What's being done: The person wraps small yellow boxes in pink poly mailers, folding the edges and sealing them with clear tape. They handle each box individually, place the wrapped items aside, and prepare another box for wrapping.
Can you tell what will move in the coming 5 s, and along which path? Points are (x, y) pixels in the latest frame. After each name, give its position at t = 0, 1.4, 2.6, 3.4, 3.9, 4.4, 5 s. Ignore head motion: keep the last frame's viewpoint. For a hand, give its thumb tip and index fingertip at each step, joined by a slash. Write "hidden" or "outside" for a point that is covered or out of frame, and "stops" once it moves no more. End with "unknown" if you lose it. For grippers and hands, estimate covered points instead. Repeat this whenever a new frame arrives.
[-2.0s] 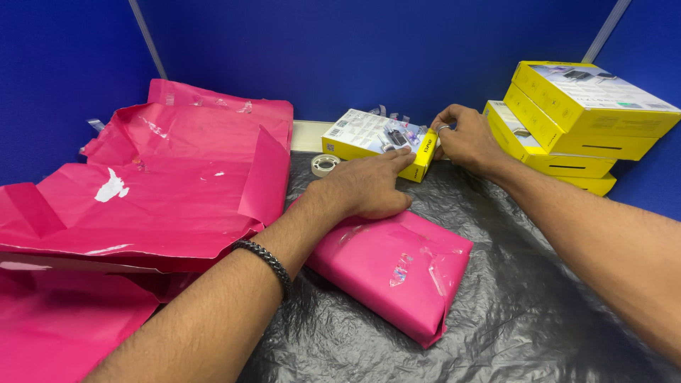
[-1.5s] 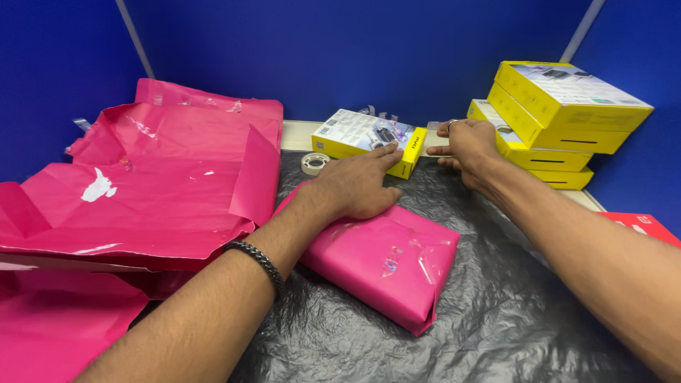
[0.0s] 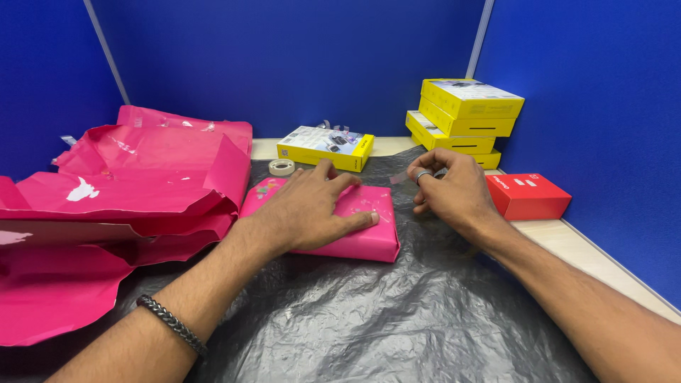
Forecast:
box wrapped in pink paper: (322, 218) (354, 274) (355, 269) (353, 271) (349, 270) (349, 274) (341, 253)
piece of clear tape: (401, 178) (363, 178) (362, 187) (363, 199) (356, 196) (354, 197) hidden
left hand: (371, 222)/(351, 182) (357, 209)/(360, 179) (358, 208)/(359, 185) (356, 213)/(352, 196) (352, 210)/(348, 199) (397, 245)/(337, 192) (377, 242)/(350, 176)
right hand: (416, 170)/(413, 174) (370, 178)/(368, 167) (372, 186)/(368, 180) (400, 204)/(368, 203) (363, 185)/(361, 194) (357, 195)/(362, 199) (374, 197)/(373, 205)

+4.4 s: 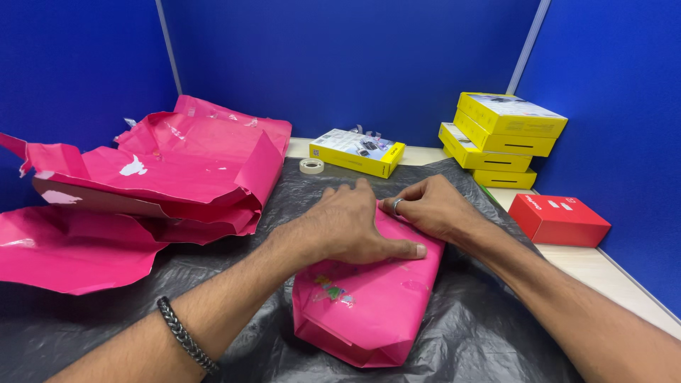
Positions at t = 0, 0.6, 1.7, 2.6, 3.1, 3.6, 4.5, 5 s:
box wrapped in pink paper: (367, 282) (362, 259) (356, 225) (347, 226) stops
left hand: (422, 260)/(365, 198) (402, 253)/(380, 184) (370, 285)/(394, 204) (399, 288)/(388, 218) (406, 279)/(400, 212) (408, 279)/(401, 215) (396, 284)/(395, 214) (396, 277)/(390, 178)
right hand: (385, 204)/(389, 208) (402, 207)/(399, 215) (428, 194)/(427, 212) (413, 205)/(404, 206) (421, 197)/(408, 209) (420, 205)/(406, 203) (431, 224)/(402, 204) (418, 213)/(405, 209)

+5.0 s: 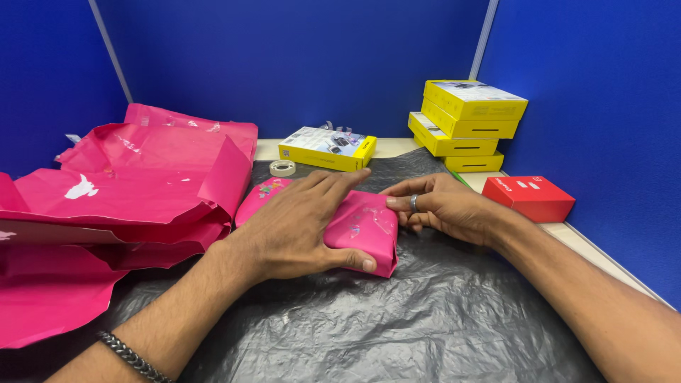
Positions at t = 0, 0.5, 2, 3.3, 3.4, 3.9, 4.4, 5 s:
box wrapped in pink paper: (321, 223) (324, 224) (326, 159) (352, 161) (352, 163) (366, 175) stops
left hand: (373, 270)/(360, 171) (374, 282)/(349, 165) (301, 150)/(302, 146) (344, 190)/(326, 136) (346, 190)/(328, 139) (349, 206)/(342, 156) (355, 209)/(351, 162) (336, 182)/(349, 157)
right hand: (392, 204)/(380, 201) (381, 209)/(379, 206) (389, 191)/(379, 183) (381, 182)/(369, 148) (380, 181)/(368, 149) (397, 155)/(379, 157) (386, 174)/(383, 166) (399, 160)/(380, 155)

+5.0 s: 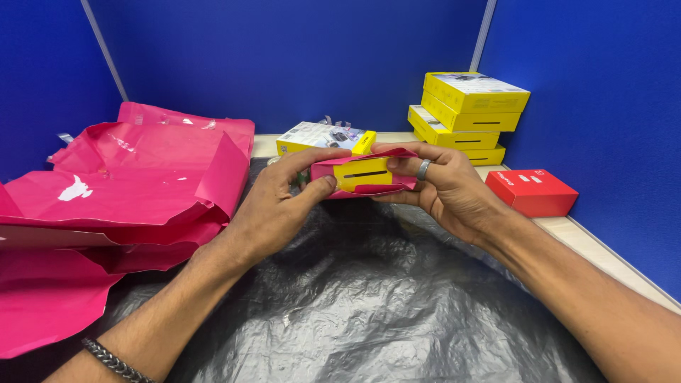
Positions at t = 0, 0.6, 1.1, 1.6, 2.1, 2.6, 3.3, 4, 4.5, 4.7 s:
box wrapped in pink paper: (363, 174) (359, 183) (367, 167) (362, 177) (366, 168) (363, 174) (362, 176) (359, 177) (359, 174) (350, 167)
left hand: (333, 181)/(346, 155) (343, 192)/(343, 165) (335, 161)/(343, 151) (342, 186)/(340, 157) (316, 171)/(309, 151) (311, 188)/(312, 192) (313, 186)/(312, 185) (274, 209)/(290, 202) (312, 215)/(315, 134) (343, 190)/(326, 139)
right hand: (398, 157)/(377, 151) (387, 171)/(378, 158) (392, 156)/(377, 141) (389, 163)/(379, 151) (396, 156)/(381, 144) (395, 160)/(380, 151) (396, 160)/(383, 153) (401, 160)/(385, 152) (396, 159)/(381, 151) (398, 165)/(369, 144)

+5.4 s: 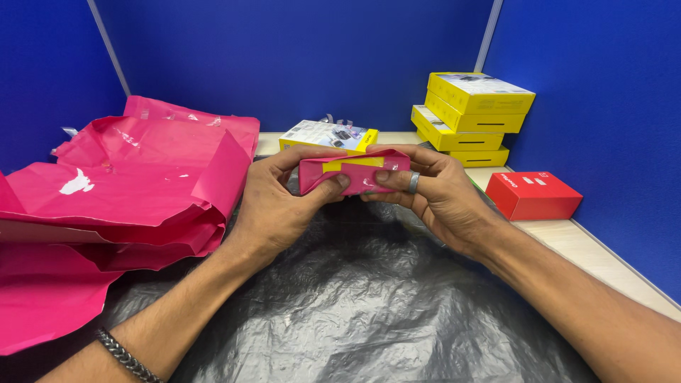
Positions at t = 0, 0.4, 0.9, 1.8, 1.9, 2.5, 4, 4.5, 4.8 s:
box wrapped in pink paper: (354, 173) (354, 176) (352, 177) (352, 170) (351, 170) (350, 163) (324, 177) (310, 159) (314, 147)
left hand: (345, 181)/(343, 156) (347, 181)/(352, 157) (342, 181)/(350, 172) (354, 181)/(347, 170) (354, 185)/(345, 166) (354, 180)/(348, 166) (329, 184)/(321, 158) (321, 173)/(316, 151) (324, 166)/(322, 147)
right hand: (385, 173)/(372, 154) (385, 168)/(370, 156) (392, 169)/(375, 162) (382, 162)/(366, 146) (379, 161)/(367, 146) (378, 163)/(368, 140) (390, 141)/(383, 147) (369, 126)/(364, 117) (365, 123)/(353, 112)

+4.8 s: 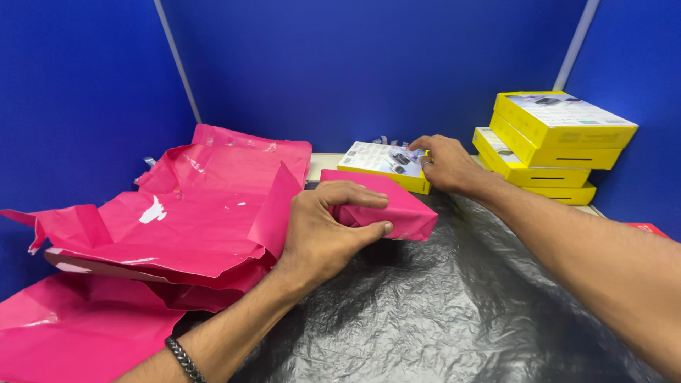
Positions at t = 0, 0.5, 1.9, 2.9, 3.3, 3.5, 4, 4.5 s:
box wrapped in pink paper: (375, 205) (372, 196) (373, 197) (380, 207) (380, 208) (381, 208) (381, 208) (386, 213)
piece of clear tape: (415, 150) (404, 142) (414, 131) (410, 219) (409, 220) (409, 220) (403, 222) (408, 226)
left hand: (385, 226)/(383, 205) (388, 238)/(390, 215) (384, 216)/(377, 194) (383, 213)/(373, 183) (384, 214)/(374, 184) (385, 215)/(373, 187) (384, 218)/(374, 190) (390, 221)/(381, 196)
right hand: (425, 161)/(411, 148) (404, 145)/(414, 130) (418, 127)/(417, 128) (417, 229)/(421, 211) (415, 228)/(421, 210) (413, 225)/(420, 207) (411, 228)/(412, 185) (422, 212)/(414, 191)

